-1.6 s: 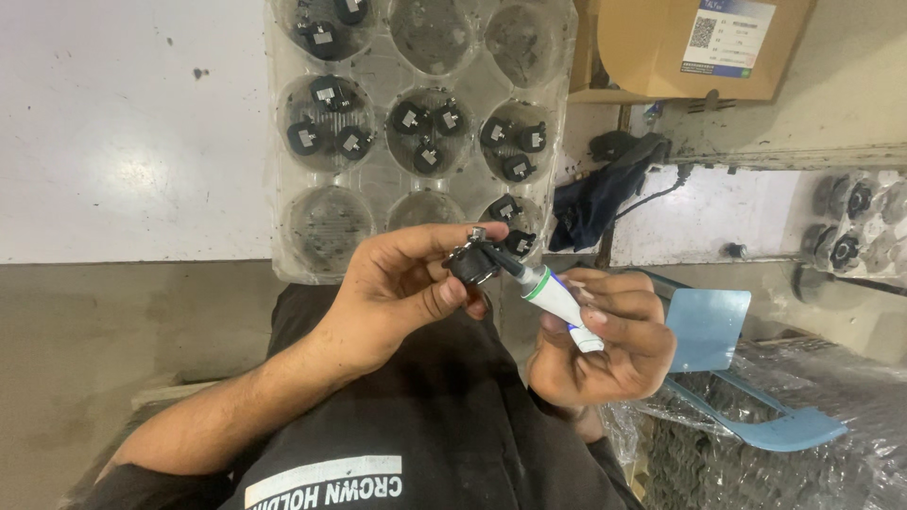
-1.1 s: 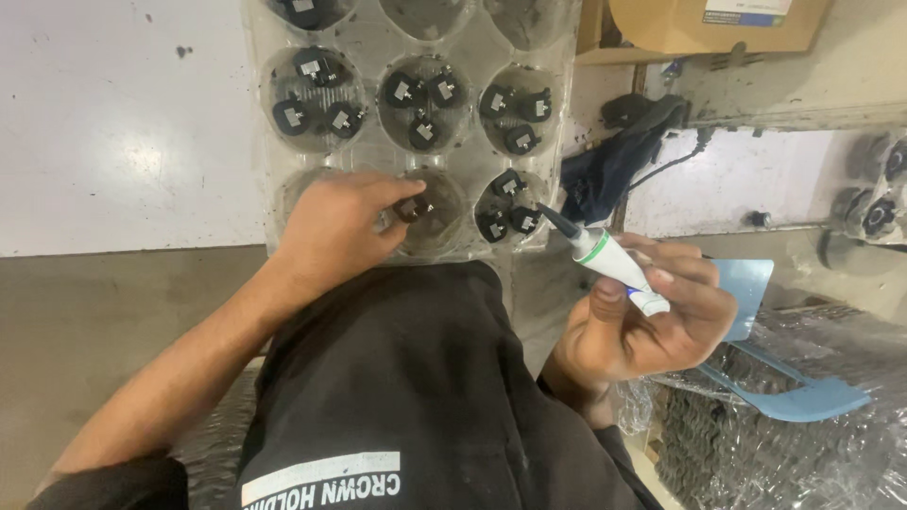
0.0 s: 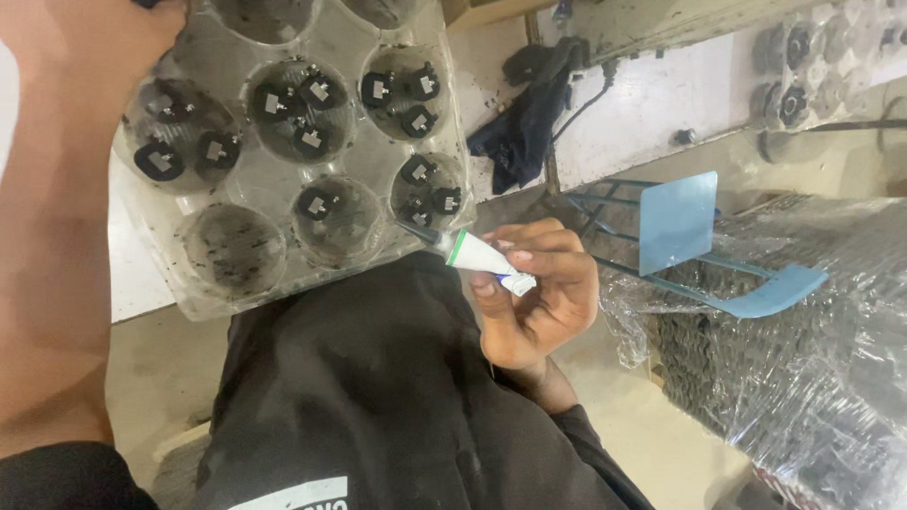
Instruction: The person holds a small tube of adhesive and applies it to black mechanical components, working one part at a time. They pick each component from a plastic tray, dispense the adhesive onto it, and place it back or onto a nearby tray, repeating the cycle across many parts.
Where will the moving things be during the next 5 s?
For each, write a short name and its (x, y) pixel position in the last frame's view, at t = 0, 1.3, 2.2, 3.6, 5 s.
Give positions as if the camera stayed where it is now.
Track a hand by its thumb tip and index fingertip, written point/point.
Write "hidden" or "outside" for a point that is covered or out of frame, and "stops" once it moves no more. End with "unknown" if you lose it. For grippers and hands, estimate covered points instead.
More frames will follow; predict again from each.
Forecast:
white adhesive tube with black nozzle: (475, 254) (491, 269) (506, 258) (447, 284) (444, 282)
small black coil with metal tab: hidden (311, 215) (360, 216) stops
small black coil with metal tab: (118, 34) (118, 34) (118, 34) (308, 246) (336, 233)
left hand: (168, 7)/(143, 6) (320, 239)/(306, 185) (292, 216)/(278, 168) (342, 280)/(287, 194) (347, 263)/(324, 193)
right hand: (480, 273)/(523, 254) (500, 300)/(547, 275) (518, 283)/(559, 262) (444, 306)/(490, 285) (439, 302)/(483, 289)

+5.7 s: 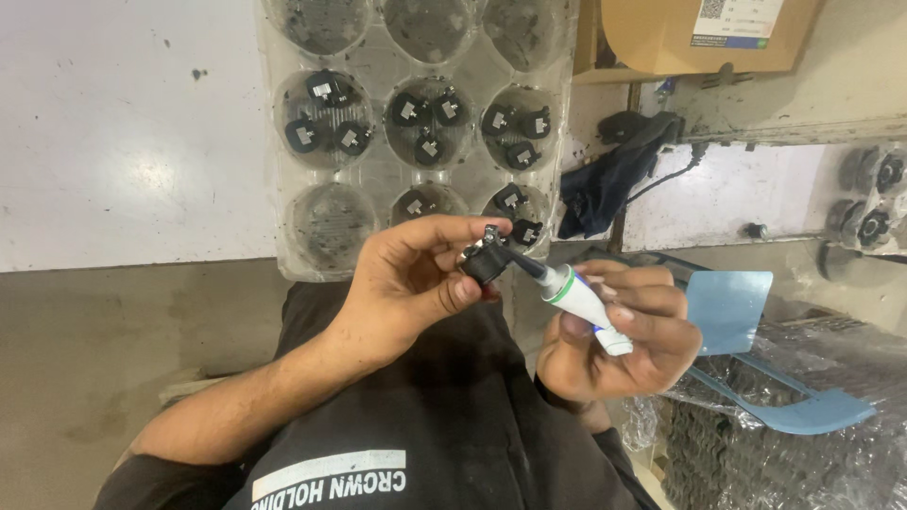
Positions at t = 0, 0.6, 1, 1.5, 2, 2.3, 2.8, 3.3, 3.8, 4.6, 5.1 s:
white adhesive tube with black nozzle: (574, 295) (565, 290) (595, 280) (615, 270) (633, 287) (704, 318) (827, 404) (829, 400) (861, 385) outside outside
small black coil with metal tab: (485, 259) (484, 258) (432, 220) (410, 245) (410, 243) hidden hidden hidden hidden hidden hidden
small black coil with metal tab: (753, 229) (753, 229) (753, 229) (753, 229) (753, 229) (753, 229) (753, 229) (791, 257) (846, 296) (881, 359) (871, 375)
left hand: (475, 285)/(493, 227) (468, 281)/(488, 233) (434, 244)/(428, 197) (421, 258)/(395, 242) (427, 261)/(395, 235) (468, 230)/(457, 197) (714, 263)/(722, 248) (782, 246)/(790, 230) (875, 312)/(892, 288) (896, 372)/outside (886, 393)/outside
right hand: (574, 311)/(619, 308) (560, 300)/(606, 304) (593, 293)/(640, 289) (618, 287)/(667, 286) (635, 302)/(680, 307) (712, 331)/(738, 343) (833, 414)/(842, 428) (832, 407)/(845, 418) (864, 395)/(878, 406) outside (906, 441)/outside

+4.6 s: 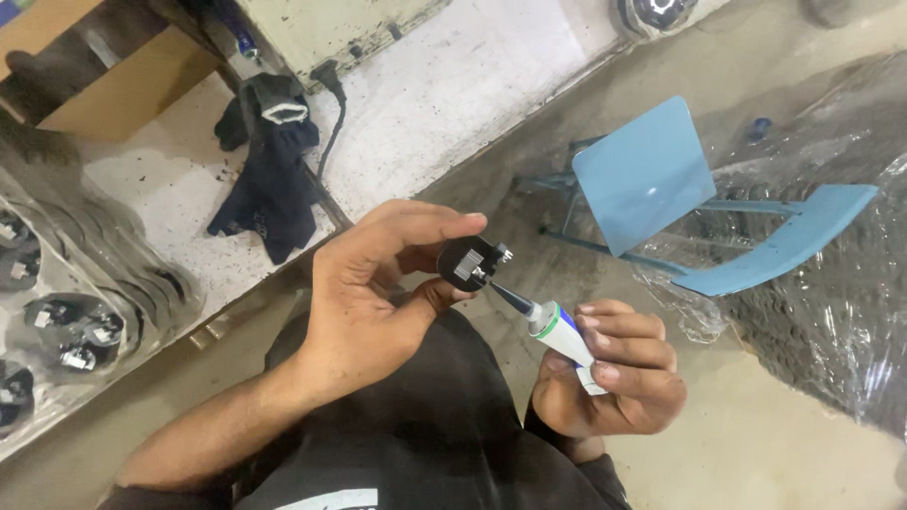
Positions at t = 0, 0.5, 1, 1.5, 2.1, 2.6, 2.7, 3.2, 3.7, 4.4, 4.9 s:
white adhesive tube with black nozzle: (560, 333) (523, 371) (511, 379) (515, 358) (488, 328) (466, 297) (475, 277) (282, 253) (127, 296) (364, 307) (731, 268)
small black coil with metal tab: (468, 264) (443, 303) (428, 300) (418, 292) (417, 289) (348, 279) (267, 262) outside outside hidden hidden
left hand: (452, 287)/(476, 225) (430, 334)/(442, 276) (410, 338)/(419, 276) (412, 334)/(408, 267) (398, 327)/(415, 267) (325, 313)/(315, 254) (253, 300)/(218, 246) outside outside (104, 334)/(73, 291) (526, 239)/(537, 202)
right hand: (556, 351)/(608, 363) (515, 380)/(565, 405) (501, 389)/(556, 414) (507, 382)/(569, 387) (485, 350)/(541, 357) (463, 314)/(524, 314) (469, 291)/(527, 291) (265, 270)/(345, 245) (106, 317)/(182, 296) (366, 325)/(406, 301) (739, 283)/(769, 279)

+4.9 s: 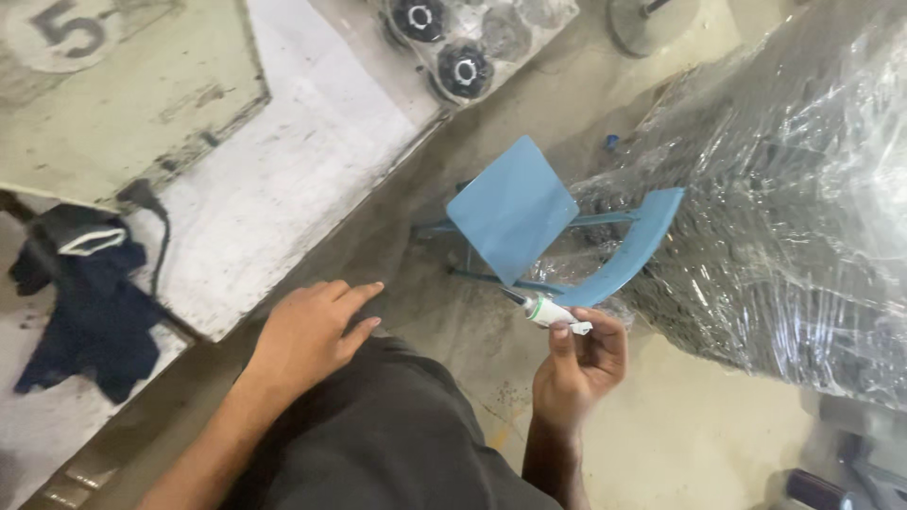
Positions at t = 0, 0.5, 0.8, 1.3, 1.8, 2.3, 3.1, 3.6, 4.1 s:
white adhesive tube with black nozzle: (550, 313) (566, 147) (576, 24) outside outside outside (565, 31) stops
black ring stator with metal hub: hidden outside outside outside outside outside (520, 38) (522, 33) (523, 31)
left hand: (371, 325)/(374, 287) (393, 188)/(388, 160) (391, 114)/(386, 90) (394, 62)/(382, 40) outside outside (540, 18)/outside stops
right hand: (559, 326)/(580, 317) (585, 147)/(595, 138) (590, 22)/(600, 14) outside outside outside (569, 36)/(576, 22) stops

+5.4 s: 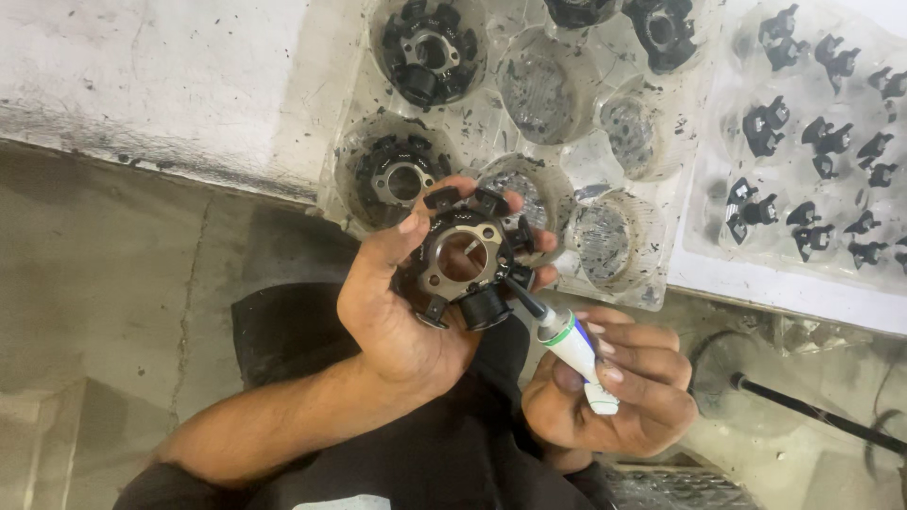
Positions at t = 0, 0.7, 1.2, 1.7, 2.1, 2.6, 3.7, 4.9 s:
white adhesive tube with black nozzle: (572, 347) (611, 333) (612, 323) (615, 313) (595, 291) (546, 326) (539, 328) (552, 314)
black ring stator with metal hub: (463, 256) (432, 42) outside outside stops
black ring stator with metal hub: hidden hidden hidden hidden (442, 125) (463, 235) (468, 238) (452, 233)
left hand: (402, 221)/(468, 185) (362, 18)/(442, 25) unknown
right hand: (575, 352)/(619, 367) (610, 354)/(650, 353) (617, 336)/(645, 343) (620, 333)/(650, 325) (592, 304)/(626, 295) (552, 333)/(589, 341) (546, 325)/(576, 345) (546, 318)/(591, 336)

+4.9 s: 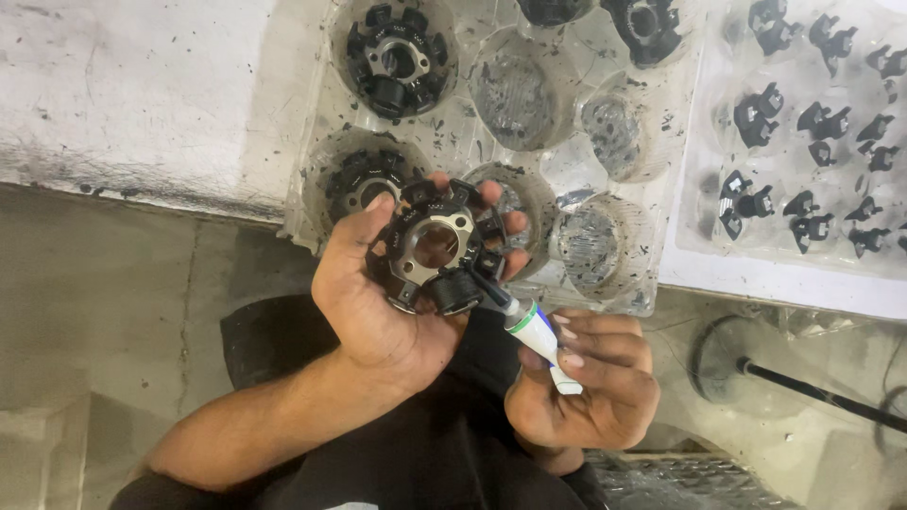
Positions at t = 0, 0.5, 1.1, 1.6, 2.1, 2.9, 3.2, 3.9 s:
white adhesive tube with black nozzle: (537, 334) (576, 333) (574, 343) (585, 358) (537, 340) (524, 378) (526, 376) (555, 384)
black ring stator with metal hub: (556, 7) (556, 7) outside outside (404, 266) (437, 332) (440, 305) (422, 294)
right hand: (530, 339)/(578, 355) (574, 345)/(618, 354) (577, 353)/(609, 356) (590, 373)/(621, 360) (530, 357)/(567, 358) (524, 365)/(558, 391) (527, 362)/(558, 389) (553, 395)/(597, 399)

